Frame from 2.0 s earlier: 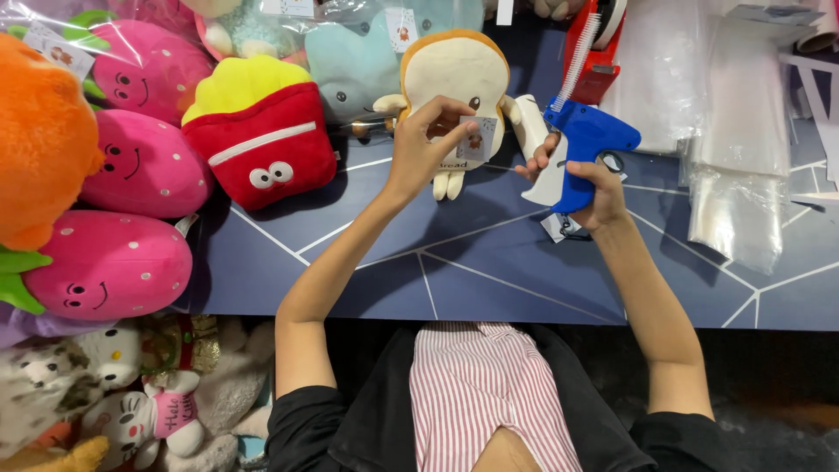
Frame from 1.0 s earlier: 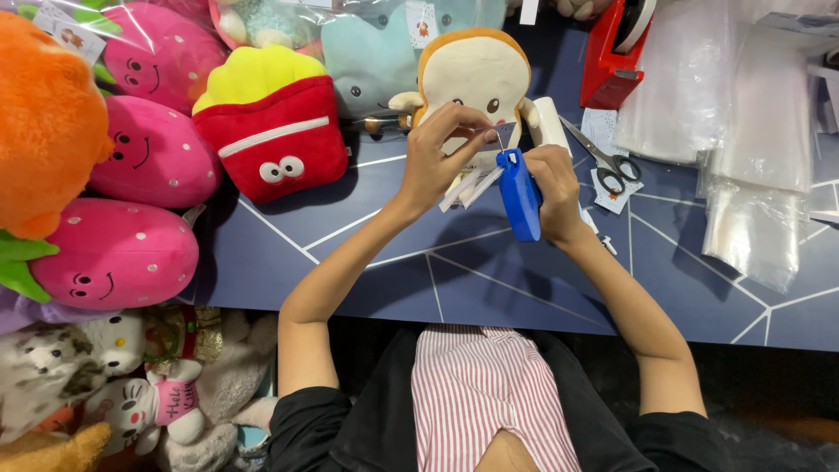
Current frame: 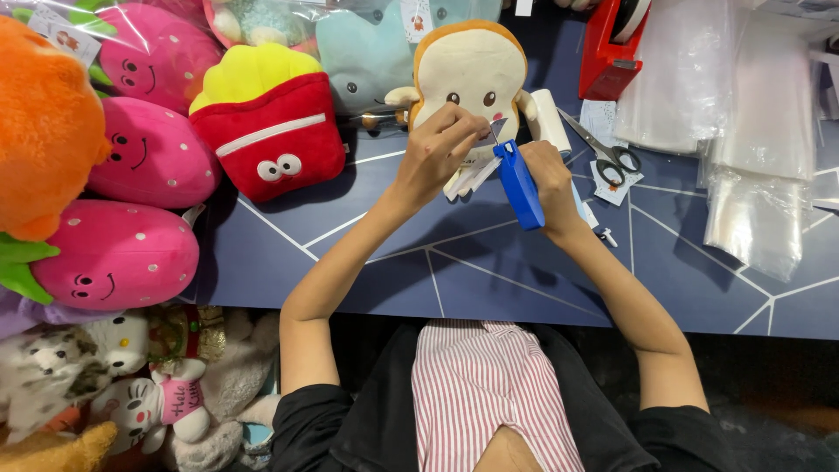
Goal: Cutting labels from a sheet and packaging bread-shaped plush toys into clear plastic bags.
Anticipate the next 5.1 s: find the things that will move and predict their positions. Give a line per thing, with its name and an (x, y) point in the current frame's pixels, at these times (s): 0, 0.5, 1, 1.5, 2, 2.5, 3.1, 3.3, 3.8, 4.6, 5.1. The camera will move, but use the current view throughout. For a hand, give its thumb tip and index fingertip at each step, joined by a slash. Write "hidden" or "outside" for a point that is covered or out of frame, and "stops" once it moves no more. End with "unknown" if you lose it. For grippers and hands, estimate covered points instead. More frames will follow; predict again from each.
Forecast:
bread-shaped plush toy: (469, 87) (469, 87) (468, 94) (472, 102) stops
blue tagging gun: (520, 185) (529, 173) (559, 134) (557, 137) (508, 138) (509, 136) stops
small paper label with dog picture: (493, 131) (498, 134) (517, 101) (513, 103) (475, 103) (477, 101) hidden hidden hidden hidden hidden
left hand: (481, 125)/(492, 130) (502, 133)/(503, 121) (475, 35)/(473, 21) (478, 44)/(469, 48) (478, 65)/(477, 62) (479, 70)/(474, 69) (481, 79)/(477, 79) stops
right hand: (506, 166)/(510, 162) (514, 157)/(521, 151) (526, 126)/(525, 128) (527, 124)/(530, 119) (510, 115)/(514, 112) (512, 112)/(515, 114) (507, 111)/(518, 111) (508, 111)/(515, 107) (508, 108)/(516, 108) (505, 105)/(523, 96) (511, 94)/(520, 105)

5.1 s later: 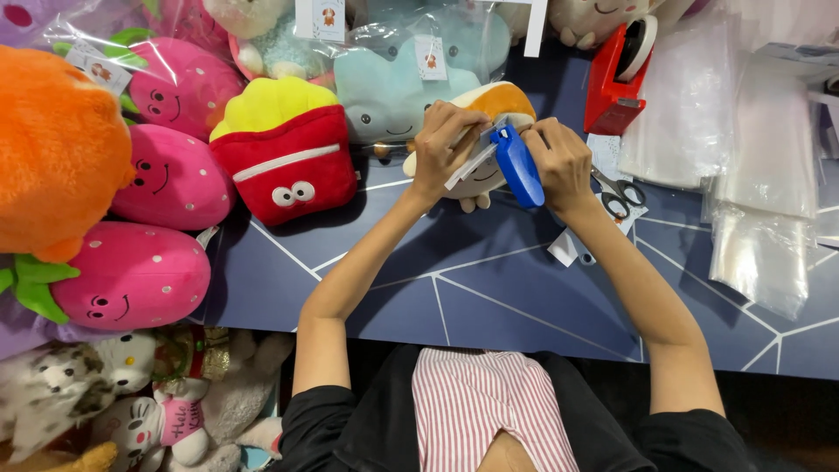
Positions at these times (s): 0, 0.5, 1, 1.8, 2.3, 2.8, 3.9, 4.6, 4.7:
blue tagging gun: (519, 168) (522, 166) (520, 164) (520, 159) (518, 163) (517, 162) (519, 151) (530, 166) (531, 165)
left hand: (487, 122)/(490, 122) (484, 115)/(489, 102) (489, 112)/(494, 111) (484, 116)/(494, 115) (485, 111)/(479, 107) (482, 113)/(482, 114) (484, 108)/(482, 112) (456, 95)/(457, 84) (460, 104)/(458, 85)

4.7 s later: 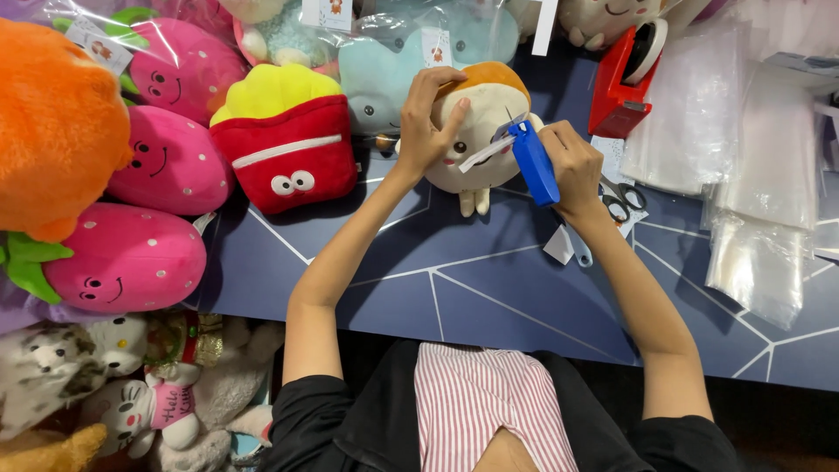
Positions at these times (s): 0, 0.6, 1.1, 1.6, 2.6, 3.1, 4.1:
blue tagging gun: (534, 164) (520, 157) (519, 153) (520, 149) (515, 147) stops
small paper label with dog picture: (505, 132) (488, 127) (486, 136) (488, 135) hidden hidden hidden
left hand: (465, 99)/(463, 80) (476, 104)/(473, 94) (478, 105)/(482, 102) (484, 110)/(493, 109) (471, 128)/(499, 88) (482, 121)/(494, 101) (476, 112)/(466, 102)
right hand: (534, 137)/(542, 142) (507, 140)/(524, 132) (512, 140)/(524, 129) (514, 138)/(525, 137) (510, 135)/(524, 122) (519, 116)/(531, 117) (515, 117)/(528, 132)

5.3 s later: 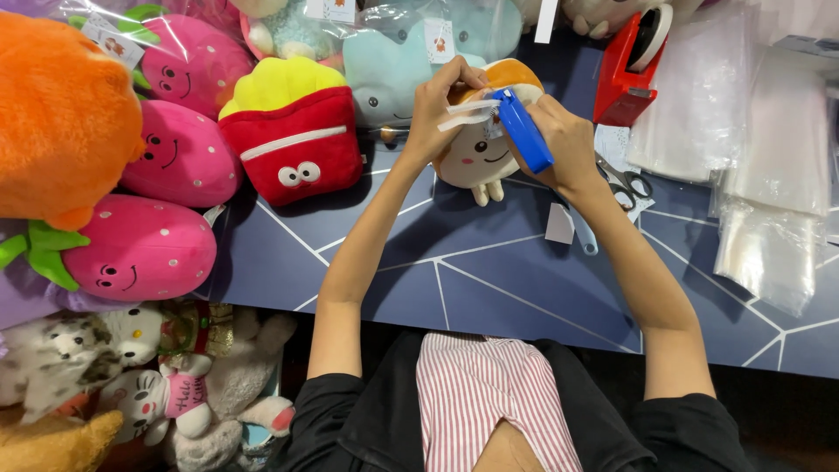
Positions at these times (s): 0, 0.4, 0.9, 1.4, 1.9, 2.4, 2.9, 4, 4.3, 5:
blue tagging gun: (524, 132) (551, 149) (638, 186) (673, 221) (659, 236) (668, 246) stops
small paper label with dog picture: (493, 125) (479, 97) (497, 102) (492, 100) (488, 105) (492, 110) (492, 116) (500, 94) stops
clear plastic bag: hidden hidden hidden hidden hidden hidden (690, 108) (703, 107) (724, 105) (561, 128)
left hand: (494, 91)/(475, 94) (451, 79)/(452, 77) (468, 76)/(480, 68) (493, 82)/(493, 64) (491, 80)/(490, 73) (496, 84)/(483, 81) (481, 109)/(471, 68) (486, 134)/(454, 49) (462, 129)/(432, 49) (508, 63)/(483, 3)
right hand: (503, 129)/(522, 122) (525, 148)/(538, 149) (609, 171)/(608, 167) (673, 193)/(708, 203) (663, 210)/(690, 213) (531, 116)/(550, 60) (514, 112)/(526, 72) (664, 142)/(665, 141) (724, 118)/(732, 109) (603, 121)/(608, 121)

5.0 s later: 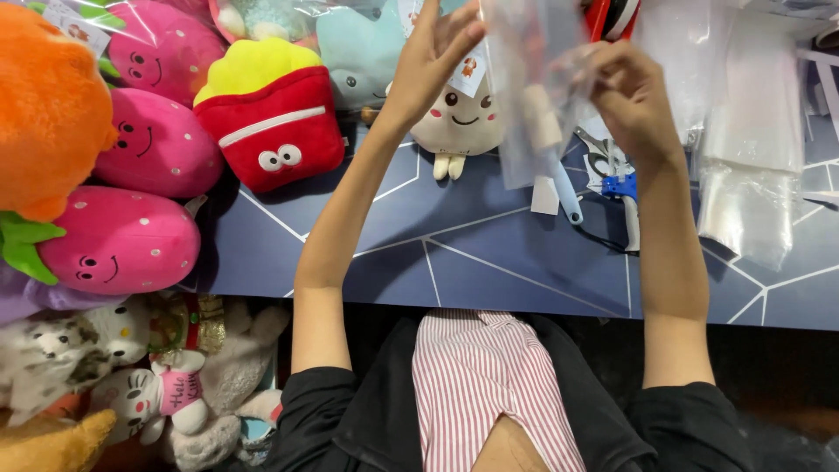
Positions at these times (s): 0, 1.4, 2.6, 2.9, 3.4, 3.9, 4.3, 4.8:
clear plastic bag: (535, 89) (423, 162) (429, 202) (446, 187) (464, 187) (463, 189) (459, 200) (459, 201)
left hand: (480, 28)/outside (353, 51)/(354, 61) (376, 108)/(378, 81) (390, 86)/(379, 111) (411, 119)/(418, 92) (424, 132)/(405, 144) (390, 154)/(429, 132) (382, 161)/(424, 129)
right hand: (578, 84)/(583, 82) (538, 161)/(528, 164) (535, 101)/(537, 113) (551, 88)/(535, 100) (554, 81)/(543, 98) (525, 117)/(518, 133) (528, 155)/(512, 133) (486, 106)/(502, 53)

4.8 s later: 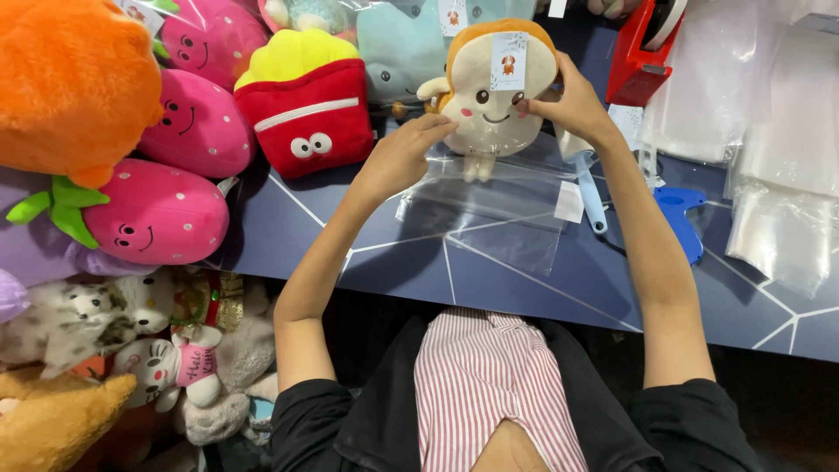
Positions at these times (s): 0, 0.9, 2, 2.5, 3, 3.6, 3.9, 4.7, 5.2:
bread-shaped plush toy: (498, 89) (524, 61) (540, 59) (535, 58) (503, 67) (490, 75) (497, 79) (496, 103) (490, 108)
small paper label with dog picture: (509, 63) (510, 116) (546, 85) (541, 73) (502, 35) (494, 34) (501, 35) (500, 56) (484, 67)
clear plastic bag: (482, 199) (491, 194) (490, 188) (487, 187) (488, 188) (479, 197) (492, 182) (497, 197) (498, 191)
left hand: (409, 154)/(453, 126) (439, 139)/(451, 106) (478, 118)/(458, 59) (477, 123)/(430, 40) (468, 104)/(449, 67) (445, 84)/(417, 46) (442, 58)/(438, 58) (475, 95)/(472, 97) (467, 69)/(463, 69)
right hand: (518, 107)/(537, 54) (532, 104)/(598, 34) (555, 90)/(606, 22) (553, 92)/(597, 22) (577, 63)/(557, 27) (541, 87)/(561, 39) (561, 58)/(561, 48) (519, 98)/(521, 93) (527, 60)/(542, 51)

